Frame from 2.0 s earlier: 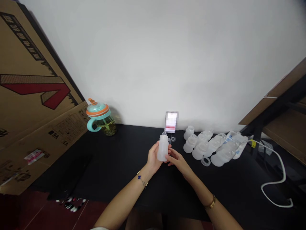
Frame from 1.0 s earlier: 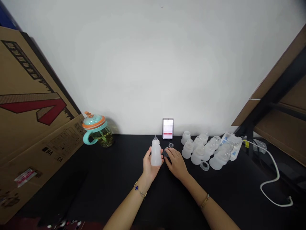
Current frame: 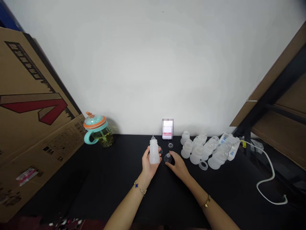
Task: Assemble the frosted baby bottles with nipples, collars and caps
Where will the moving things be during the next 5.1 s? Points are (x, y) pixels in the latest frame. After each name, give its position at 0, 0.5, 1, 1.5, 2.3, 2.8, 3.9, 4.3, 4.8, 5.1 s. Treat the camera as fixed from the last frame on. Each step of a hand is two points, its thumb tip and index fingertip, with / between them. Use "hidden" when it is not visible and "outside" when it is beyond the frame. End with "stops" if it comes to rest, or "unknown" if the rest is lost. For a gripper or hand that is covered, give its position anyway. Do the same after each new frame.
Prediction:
frosted baby bottle: (154, 152) (155, 153) (159, 156) (159, 155) (157, 155) (165, 160) (166, 158) stops
clear dome bottle cap: (168, 158) (169, 152) (170, 152) (171, 152) (171, 153) (173, 150) stops
left hand: (151, 147)/(157, 146) (152, 147)/(158, 147) (156, 149)/(161, 149) (156, 149)/(160, 148) (155, 148)/(161, 149) (167, 155)/(166, 154) (170, 163)/(166, 156) stops
right hand: (167, 162)/(168, 153) (172, 153)/(167, 150) (172, 154)/(169, 149) (174, 151)/(170, 149) (175, 151)/(170, 152) (176, 150)/(173, 149) stops

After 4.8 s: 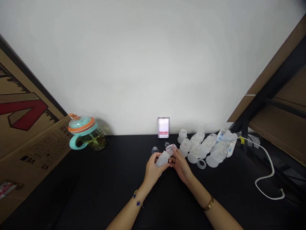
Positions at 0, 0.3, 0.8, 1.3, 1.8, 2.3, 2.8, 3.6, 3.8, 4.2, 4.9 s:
clear dome bottle cap: (171, 149) (171, 149) (170, 150) (170, 151) (170, 150) (170, 150) (169, 150) (169, 151) (166, 149) (165, 148) (160, 147)
left hand: (168, 164)/(164, 156) (168, 164)/(164, 156) (168, 164)/(164, 156) (168, 164)/(164, 155) (169, 163)/(164, 155) (169, 164)/(165, 156) (169, 164)/(163, 153) (170, 166)/(165, 148) (167, 163)/(163, 148) (167, 162)/(161, 147) (165, 159)/(159, 148)
right hand: (173, 149)/(171, 147) (173, 150)/(170, 147) (173, 149)/(170, 147) (172, 150)/(169, 147) (171, 151)/(169, 147) (172, 151)/(169, 146) (172, 151)/(168, 146) (170, 154)/(167, 148) (165, 159)/(165, 148) (161, 167)/(167, 145) (157, 181)/(166, 148)

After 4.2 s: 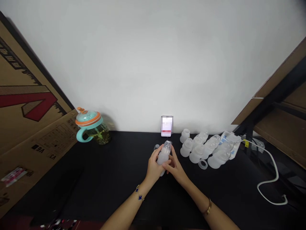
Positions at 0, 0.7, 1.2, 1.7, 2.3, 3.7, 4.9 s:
frosted baby bottle: (163, 158) (161, 159) (161, 159) (161, 159) (162, 157) (148, 146) (143, 143)
clear dome bottle cap: (167, 146) (163, 145) (163, 146) (162, 146) (163, 145) (146, 137) (142, 137)
left hand: (169, 160)/(164, 145) (168, 157)/(162, 146) (168, 158)/(161, 149) (167, 157)/(161, 150) (166, 159)/(158, 144) (152, 145)/(145, 138) (148, 143)/(134, 135)
right hand: (163, 164)/(170, 144) (158, 178)/(168, 146) (159, 178)/(167, 148) (160, 177)/(166, 148) (161, 172)/(167, 148) (165, 164)/(161, 155) (165, 163)/(161, 158)

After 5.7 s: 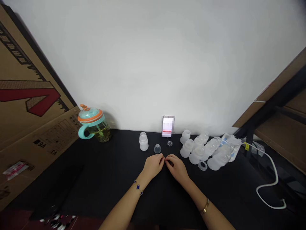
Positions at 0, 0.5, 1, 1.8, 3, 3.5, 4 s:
frosted collar ring: (202, 165) (202, 165) (202, 165) hidden (172, 162) (165, 160) (165, 155)
left hand: (163, 158)/(163, 161) (162, 161)/(163, 161) (164, 162)/(163, 162) (164, 162)/(163, 162) (165, 162)/(165, 160) (166, 164)/(168, 155) (167, 157)/(166, 151)
right hand: (167, 161)/(164, 162) (167, 162)/(164, 163) (173, 165)/(176, 165) (170, 170)/(174, 168) (174, 161)/(171, 155) (170, 161)/(166, 154) (169, 154)/(167, 152)

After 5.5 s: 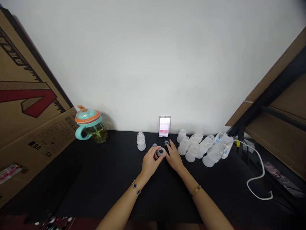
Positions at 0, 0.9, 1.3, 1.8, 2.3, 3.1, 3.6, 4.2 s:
clear silicone nipple: (167, 142) (166, 148) (167, 151) (167, 153) (167, 153) (166, 151) (168, 151) (165, 155)
left hand: (164, 154)/(162, 148) (161, 151)/(159, 146) (161, 151)/(158, 145) (162, 153)/(160, 146) (162, 154)/(161, 146) (160, 150)/(157, 143) (161, 152)/(160, 144) (165, 158)/(166, 148)
right hand: (165, 150)/(165, 143) (166, 151)/(167, 148) (170, 149)/(165, 151) (168, 149)/(166, 155) (168, 149)/(166, 153) (166, 153)/(168, 147) (169, 148)/(166, 151) (169, 151)/(166, 153)

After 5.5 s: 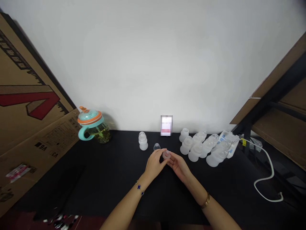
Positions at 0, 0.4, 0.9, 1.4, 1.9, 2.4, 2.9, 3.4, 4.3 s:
left hand: (168, 158)/(168, 150) (168, 158)/(168, 149) (166, 155)/(168, 153) (166, 155)/(168, 153) (167, 155)/(169, 154) (166, 155)/(168, 153) (163, 150)/(163, 150) (163, 149)/(163, 152) (166, 156)/(166, 151)
right hand: (170, 151)/(166, 152) (170, 152)/(166, 151) (169, 153)/(166, 151) (169, 153)/(166, 152) (169, 153)/(166, 151) (169, 153)/(166, 152) (167, 153)/(164, 151) (163, 159)/(163, 153) (166, 155)/(165, 153)

